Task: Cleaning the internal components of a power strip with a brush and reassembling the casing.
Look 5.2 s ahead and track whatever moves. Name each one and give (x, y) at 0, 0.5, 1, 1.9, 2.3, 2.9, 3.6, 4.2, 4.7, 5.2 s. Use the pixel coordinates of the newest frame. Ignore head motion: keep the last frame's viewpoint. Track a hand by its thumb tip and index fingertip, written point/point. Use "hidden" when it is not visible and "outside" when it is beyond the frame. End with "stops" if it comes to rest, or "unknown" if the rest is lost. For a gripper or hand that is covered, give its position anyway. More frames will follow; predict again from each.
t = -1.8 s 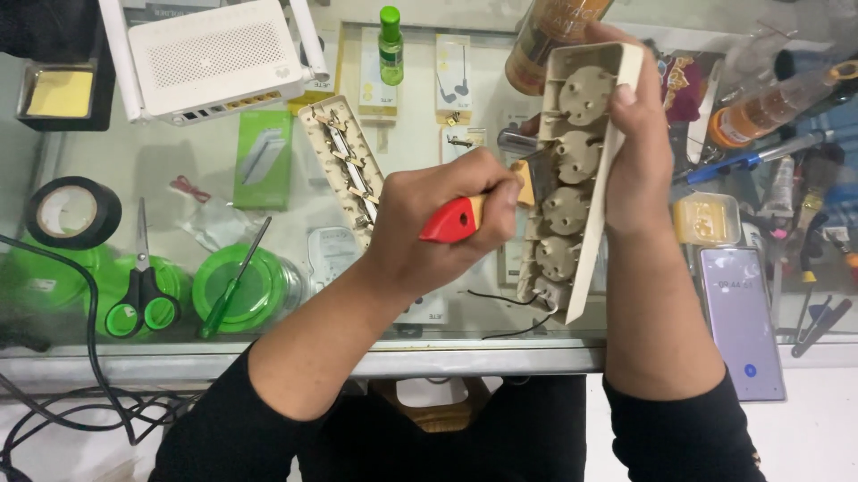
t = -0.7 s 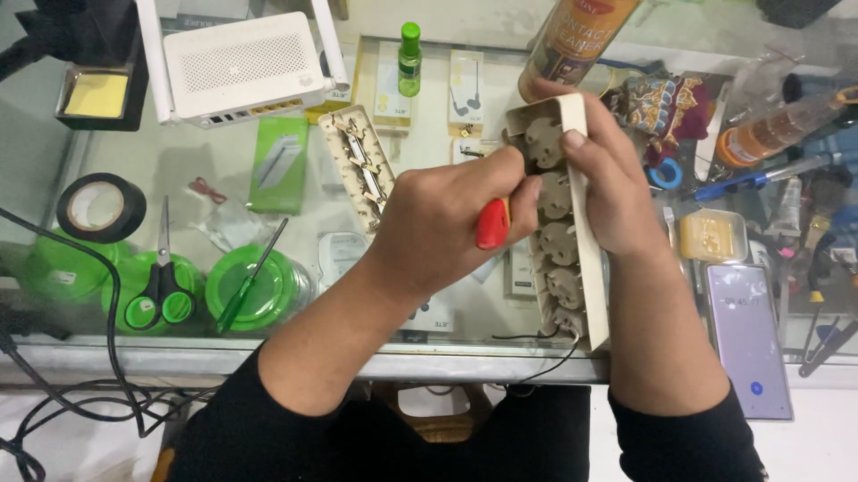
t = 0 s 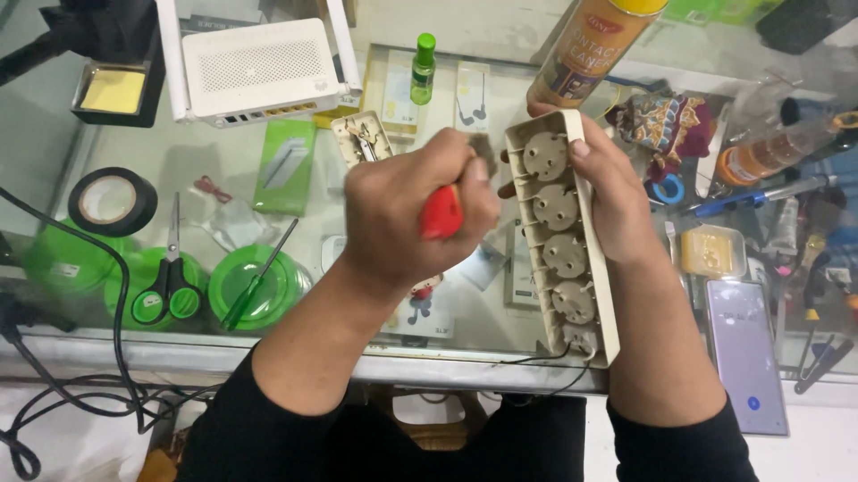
cream four-socket power strip cover: (563, 237) (579, 251) (596, 233) (603, 218) (571, 234) (569, 239) (568, 230) (607, 220) (586, 220) (606, 223)
wooden paintbrush with red tip: (459, 187) (481, 189) (484, 177) (472, 138) (513, 211) (515, 192) (509, 222) (509, 231) (526, 244) (516, 219)
left hand: (474, 165)/(473, 183) (491, 211)/(505, 182) (499, 208)/(514, 163) (469, 150)/(470, 129) (515, 211)/(528, 198) (519, 193)/(531, 183) (531, 214)/(530, 209) (506, 221)/(518, 227) (541, 245)/(551, 234) (492, 192)/(510, 204)
right hand: (574, 146)/(534, 111) (569, 149)/(529, 137) (616, 126)/(564, 127) (687, 97)/(599, 68) (638, 118)/(566, 91) (634, 123)/(558, 107) (638, 136)/(575, 98) (717, 108)/(632, 67) (676, 115)/(600, 74) (712, 111)/(627, 76)

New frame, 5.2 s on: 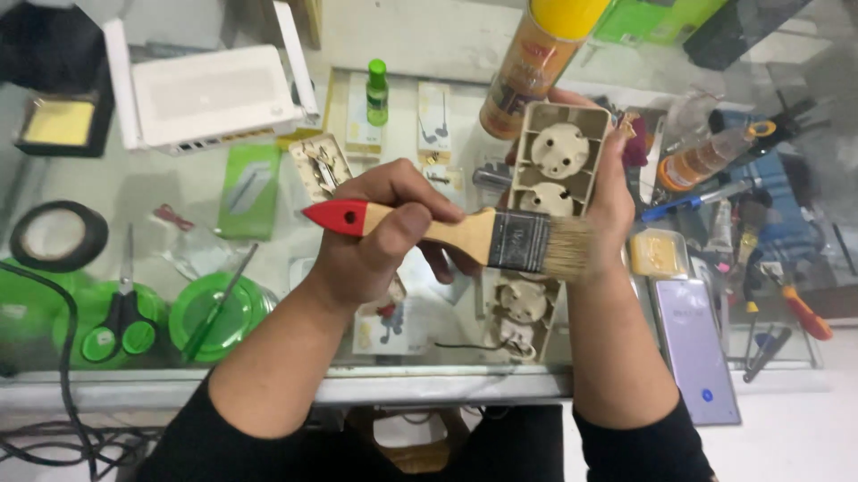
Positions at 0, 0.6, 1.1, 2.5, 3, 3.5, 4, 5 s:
cream four-socket power strip cover: (546, 232) (538, 224) (562, 211) (569, 198) (582, 191) (579, 193) (607, 202) (520, 231)
wooden paintbrush with red tip: (456, 233) (475, 284) (452, 257) (483, 291) (484, 293) (454, 296) (474, 284) (427, 265)
left hand: (430, 209)/(451, 219) (486, 278)/(493, 296) (457, 243)/(471, 254) (501, 285)/(507, 291) (494, 287)/(503, 293) (470, 281)/(445, 304) (492, 275)/(482, 291) (441, 254)/(439, 270)
right hand: (625, 128)/(554, 96) (605, 128)/(550, 97) (648, 119)/(587, 78) (656, 117)/(567, 122) (674, 119)/(585, 116) (674, 118)/(586, 111) (723, 150)/(616, 128) (583, 134)/(527, 105)

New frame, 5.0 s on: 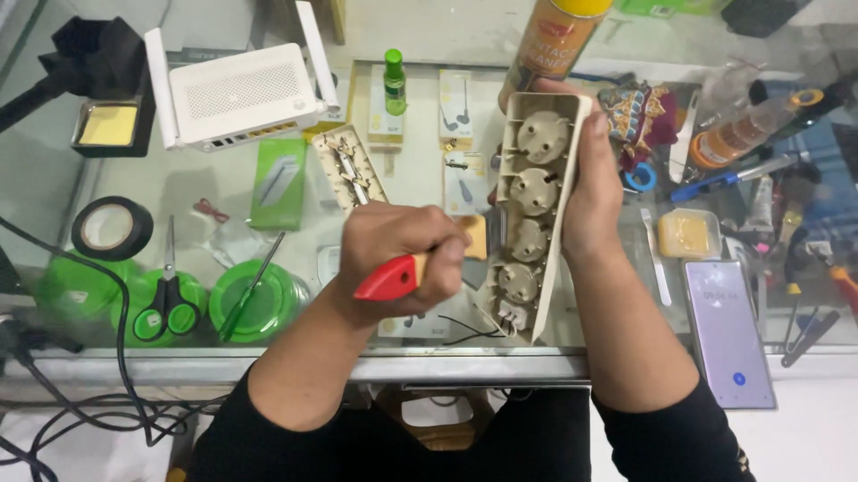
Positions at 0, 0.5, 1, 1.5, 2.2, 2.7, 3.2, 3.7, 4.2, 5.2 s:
cream four-socket power strip cover: (536, 217) (541, 219) (527, 247) (550, 215) (541, 224) (530, 233) (526, 234) (520, 236) (515, 239) (560, 171)
wooden paintbrush with red tip: (442, 252) (435, 204) (479, 210) (419, 356) (445, 321) (388, 71) (413, 151) (469, 180) (474, 215) (501, 204)
left hand: (454, 241)/(455, 257) (416, 205)/(425, 200) (516, 181)/(476, 223) (451, 319)/(448, 295) (502, 317)/(489, 276) (367, 73)/(392, 32) (410, 153)/(436, 131) (492, 171)/(501, 181) (494, 204)/(477, 203) (502, 200)/(524, 189)
right hand: (597, 116)/(542, 89) (606, 116)/(536, 91) (588, 146)/(527, 109) (614, 116)/(574, 86) (643, 127)/(527, 90) (586, 123)/(505, 103) (570, 136)/(485, 140) (580, 136)/(509, 121) (554, 132)/(488, 129) (678, 130)/(554, 101)

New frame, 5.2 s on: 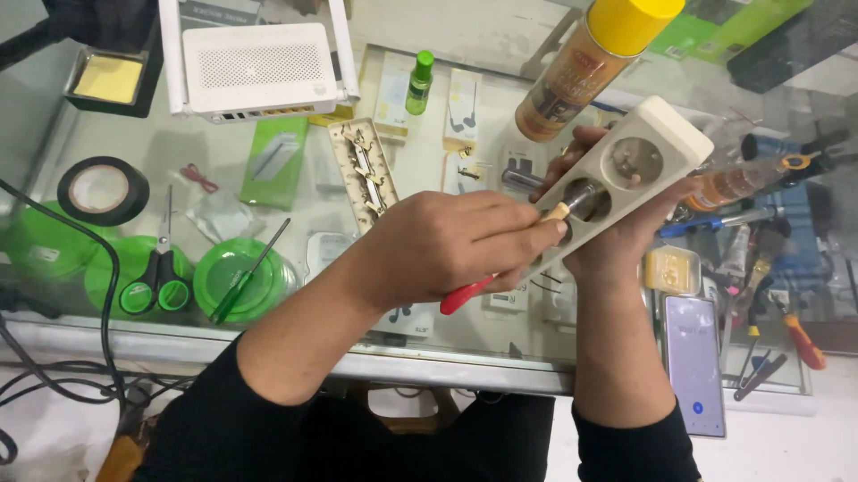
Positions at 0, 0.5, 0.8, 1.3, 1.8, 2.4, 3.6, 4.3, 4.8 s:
cream four-socket power strip cover: (579, 208) (564, 216) (568, 216) (567, 214) (573, 217) (577, 218) (581, 219) (592, 225) (589, 227)
wooden paintbrush with red tip: (530, 238) (523, 251) (502, 225) (512, 259) (525, 256) (526, 266) (511, 266) (504, 265) (508, 276)
left hand: (530, 233)/(556, 229) (536, 246)/(543, 222) (534, 247)/(524, 211) (517, 253)/(546, 242) (540, 271)/(537, 222) (540, 286)/(546, 247) (519, 275)/(528, 268) (494, 278)/(510, 274) (510, 297)/(511, 274)
right hand: (696, 192)/(583, 140) (684, 219)/(582, 152) (681, 208)/(574, 152) (682, 203)/(565, 149) (697, 214)/(609, 156) (704, 227)/(634, 138) (710, 247)/(624, 157) (716, 266)/(636, 142) (689, 294)/(632, 160)

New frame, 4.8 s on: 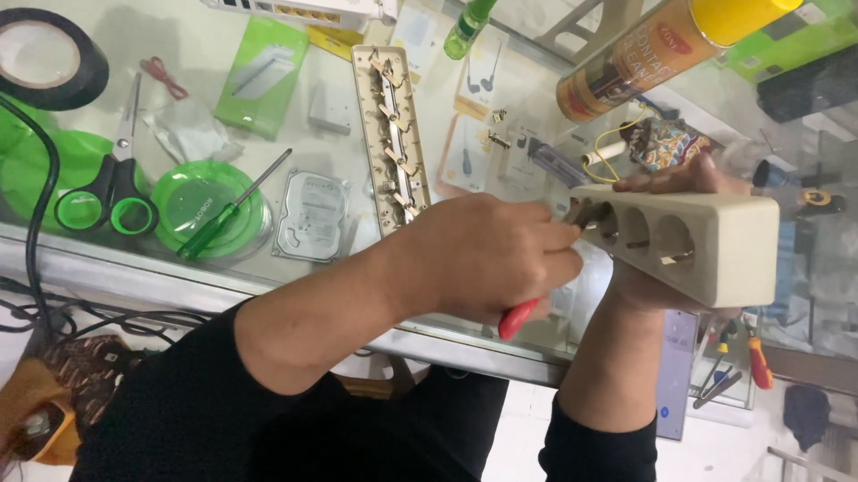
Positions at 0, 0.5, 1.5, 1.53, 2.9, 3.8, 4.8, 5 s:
cream four-socket power strip cover: (637, 230) (701, 231) (635, 225) (634, 225) (664, 219) (652, 245) (659, 232) (699, 216)
wooden paintbrush with red tip: (547, 268) (523, 235) (546, 256) (542, 255) (525, 262) (549, 271) (543, 275) (524, 244)
left hand: (544, 291)/(551, 266) (559, 231)/(537, 242) (561, 265)/(587, 268) (561, 263)/(588, 268) (551, 259)/(544, 274) (573, 267)/(538, 273) (564, 249)/(525, 265) (562, 232)/(545, 247)
right hand: (733, 321)/(705, 167) (846, 306)/(823, 158) (784, 265)/(694, 139) (780, 265)/(688, 139) (810, 242)/(733, 144) (763, 321)/(724, 192) (801, 299)/(757, 180) (841, 247)/(779, 154)

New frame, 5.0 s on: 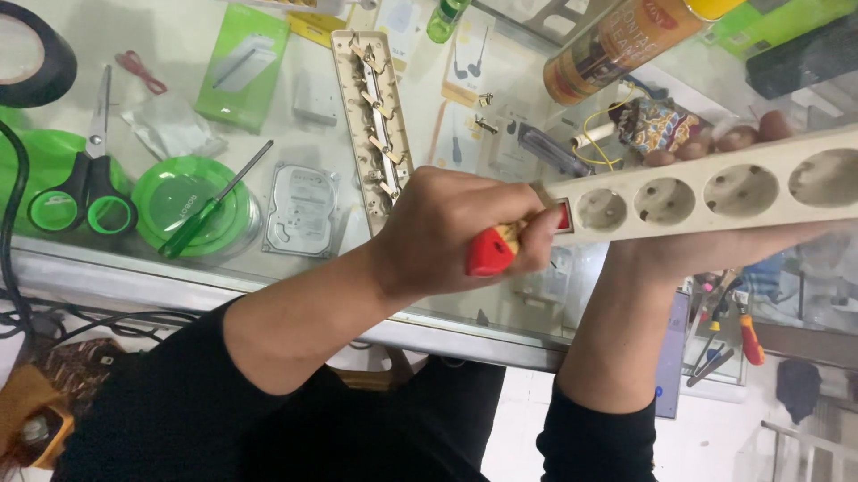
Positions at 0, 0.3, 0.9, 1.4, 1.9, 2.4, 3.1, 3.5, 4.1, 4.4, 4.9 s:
cream four-socket power strip cover: (690, 197) (661, 198) (631, 209) (686, 178) (575, 286) (545, 267) (520, 259) (530, 256) (537, 268) (531, 269) (557, 269)
wooden paintbrush with red tip: (515, 230) (543, 251) (548, 279) (535, 147) (519, 192) (462, 156) (484, 299) (498, 272) (500, 252) (551, 374) (591, 376)
left hand: (553, 216)/(537, 233) (566, 235)/(571, 251) (585, 274)/(537, 277) (569, 246)/(558, 180) (486, 277)/(517, 239) (425, 234)/(470, 196) (491, 318)/(493, 287) (499, 289)/(514, 269) (494, 270)/(496, 218) (563, 392)/(565, 362) (598, 397)/(600, 371)
right hand: (831, 223)/(768, 131) (809, 216)/(724, 128) (786, 223)/(686, 136) (811, 222)/(750, 111) (610, 355)/(670, 303) (566, 332)/(601, 278) (540, 355)/(571, 297) (545, 359)/(576, 299) (539, 329)/(613, 302) (536, 343)/(585, 341) (552, 352)/(557, 362)

